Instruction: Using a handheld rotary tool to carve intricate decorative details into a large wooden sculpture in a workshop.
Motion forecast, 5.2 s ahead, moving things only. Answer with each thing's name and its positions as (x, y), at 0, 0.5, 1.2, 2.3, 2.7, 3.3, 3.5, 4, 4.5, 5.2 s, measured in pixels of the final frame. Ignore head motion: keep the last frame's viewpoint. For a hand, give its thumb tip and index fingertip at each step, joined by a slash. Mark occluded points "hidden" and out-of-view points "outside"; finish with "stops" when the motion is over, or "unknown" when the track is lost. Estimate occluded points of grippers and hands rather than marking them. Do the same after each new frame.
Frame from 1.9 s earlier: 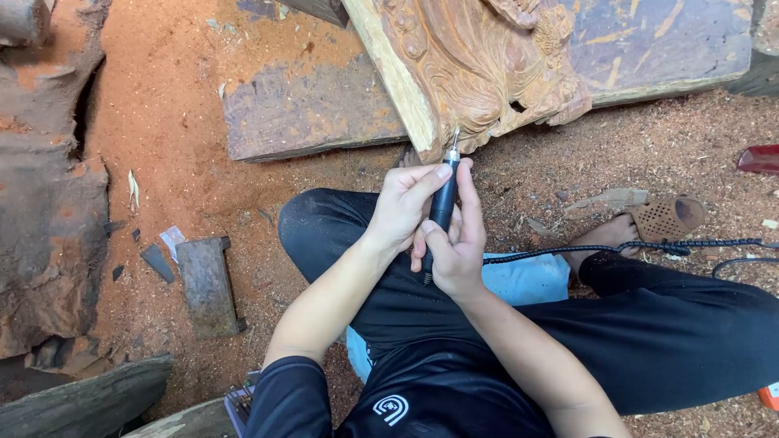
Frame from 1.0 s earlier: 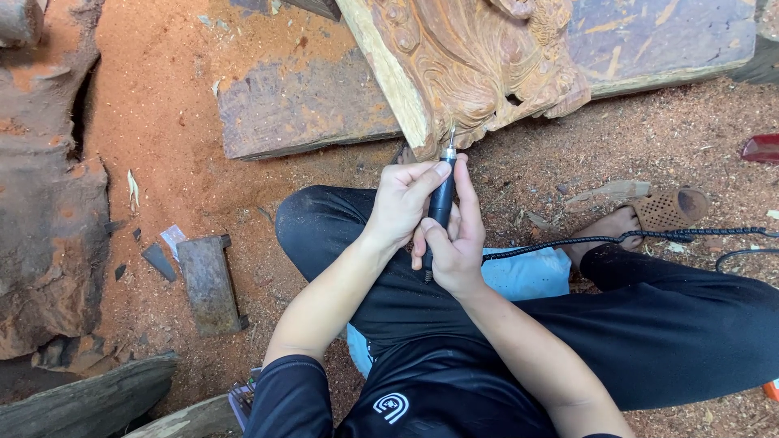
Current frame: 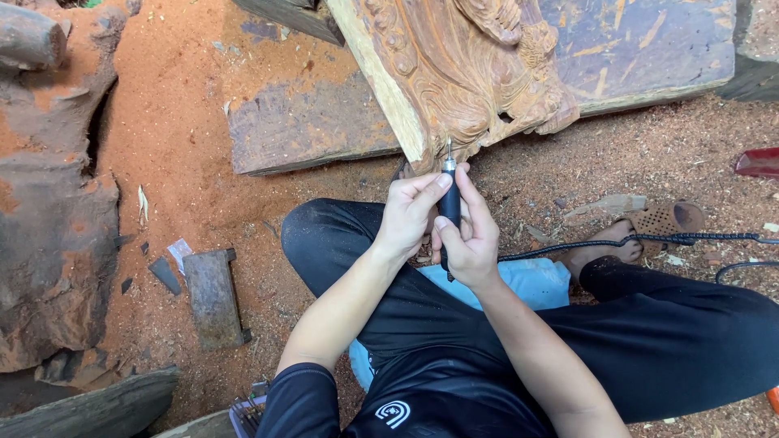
right hand: (438, 216)/(460, 162) (438, 216)/(460, 165) (453, 216)/(463, 174) (454, 210)/(467, 167) (454, 210)/(467, 167) (451, 210)/(465, 163) (451, 211)/(466, 164) (455, 211)/(469, 165) (443, 221)/(466, 172) (442, 213)/(463, 167)

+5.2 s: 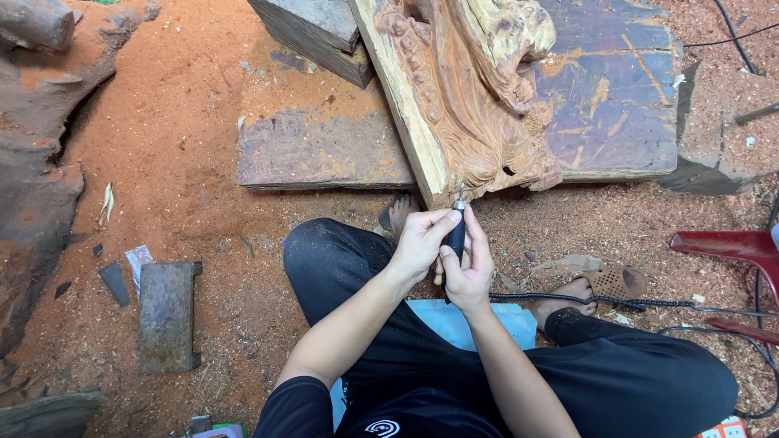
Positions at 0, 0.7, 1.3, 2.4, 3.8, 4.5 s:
black handheld rotary carving tool: (454, 240) (466, 245) (492, 243) (489, 233) (494, 232) (495, 229)
left hand: (458, 220)/(469, 218) (468, 229)/(478, 228) (479, 221)/(493, 216) (474, 211)/(486, 197) (480, 212)/(491, 195) (480, 210)/(493, 193)
right hand: (444, 247)/(469, 208) (464, 255)/(484, 221) (488, 254)/(475, 211) (486, 245)/(468, 206) (494, 246)/(476, 209) (493, 242)/(477, 206)

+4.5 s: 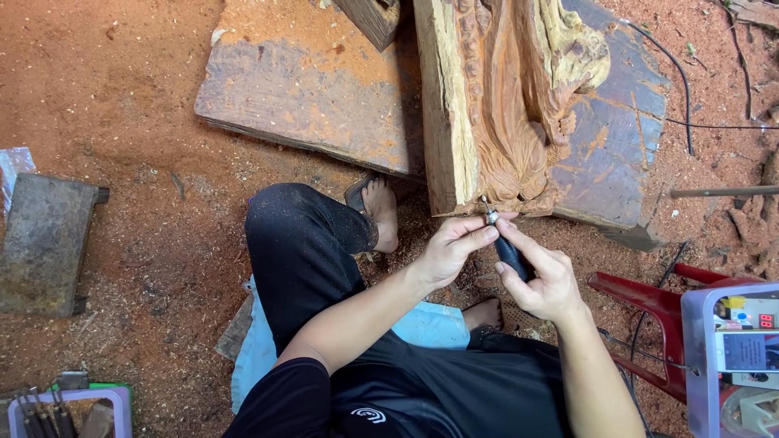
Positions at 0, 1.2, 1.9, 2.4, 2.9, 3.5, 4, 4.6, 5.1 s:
black handheld rotary carving tool: (508, 252) (510, 255) (510, 254) (488, 253) (489, 253) (489, 253) (491, 252) stops
right hand: (500, 264)/(497, 225) (502, 267)/(495, 227) (501, 263)/(503, 228) (477, 259)/(492, 224) (478, 257)/(493, 220) (477, 256)/(493, 220) (481, 256)/(494, 221) (485, 253)/(498, 218) (489, 252)/(500, 219)

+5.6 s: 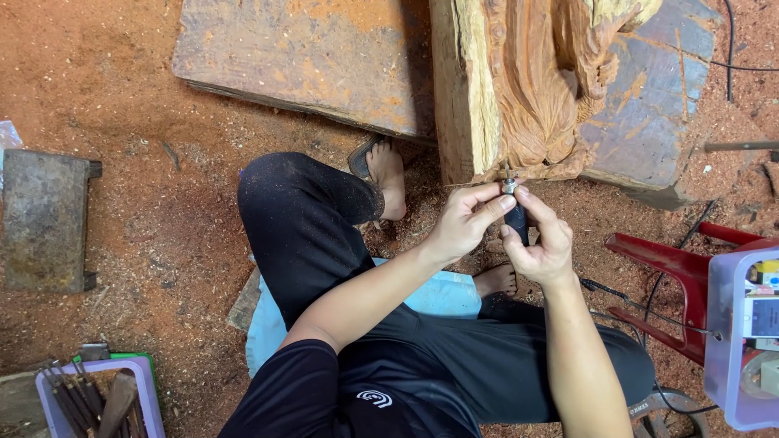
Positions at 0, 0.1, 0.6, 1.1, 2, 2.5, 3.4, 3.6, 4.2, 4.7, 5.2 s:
left hand: (512, 197)/(524, 186) (512, 197)/(524, 186) (513, 197)/(524, 185) (521, 204)/(534, 194) (513, 198)/(527, 191) (516, 197)/(527, 187) (516, 198)/(527, 186) (516, 197)/(526, 183) (514, 194)/(524, 179) (521, 211)/(532, 196) (517, 201)/(527, 186)
right hand: (509, 223)/(521, 188) (509, 223)/(521, 188) (511, 223)/(521, 190) (522, 230)/(540, 197) (518, 221)/(531, 199) (517, 221)/(531, 198) (514, 223)/(531, 200) (513, 225)/(531, 200) (512, 225)/(531, 199) (514, 240)/(535, 210) (514, 226)/(528, 195)

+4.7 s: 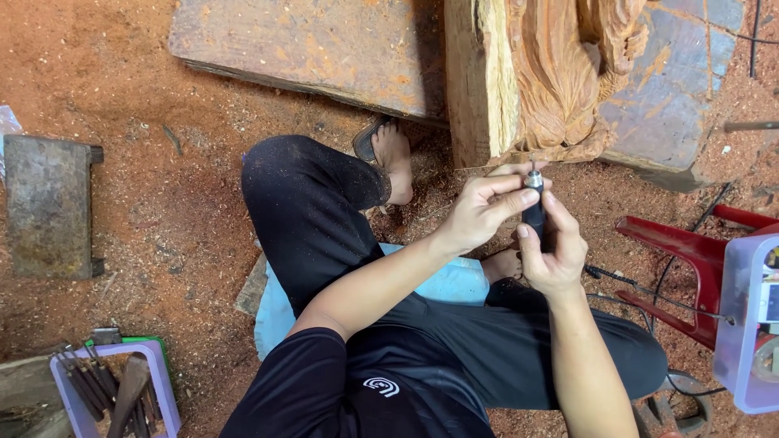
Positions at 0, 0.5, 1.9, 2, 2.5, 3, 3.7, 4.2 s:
right hand: (527, 224)/(551, 192) (528, 210)/(544, 177) (531, 214)/(544, 183) (533, 213)/(547, 182) (524, 223)/(539, 192) (530, 214)/(536, 182) (541, 215)/(542, 184) (540, 214)/(540, 182)

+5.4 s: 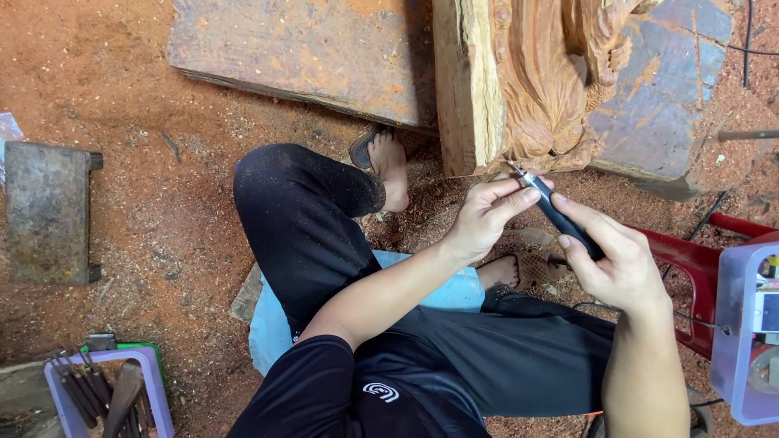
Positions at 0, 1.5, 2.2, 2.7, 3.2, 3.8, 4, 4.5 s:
black handheld rotary carving tool: (557, 215) (580, 254) (556, 244) (560, 241) (577, 242) (576, 239) (574, 240) (598, 248)
left hand: (536, 196)/(549, 181) (543, 196)/(566, 190) (523, 187)/(542, 183) (528, 190)/(551, 184) (535, 186)/(560, 173) (532, 187)/(557, 173) (528, 186)/(554, 175) (545, 199)/(572, 180)
right hand: (568, 237)/(561, 202) (529, 250)/(537, 212) (520, 229)/(523, 193) (522, 232)/(526, 196) (536, 228)/(536, 194) (534, 229)/(533, 194) (531, 231)/(532, 194) (555, 241)/(553, 199)

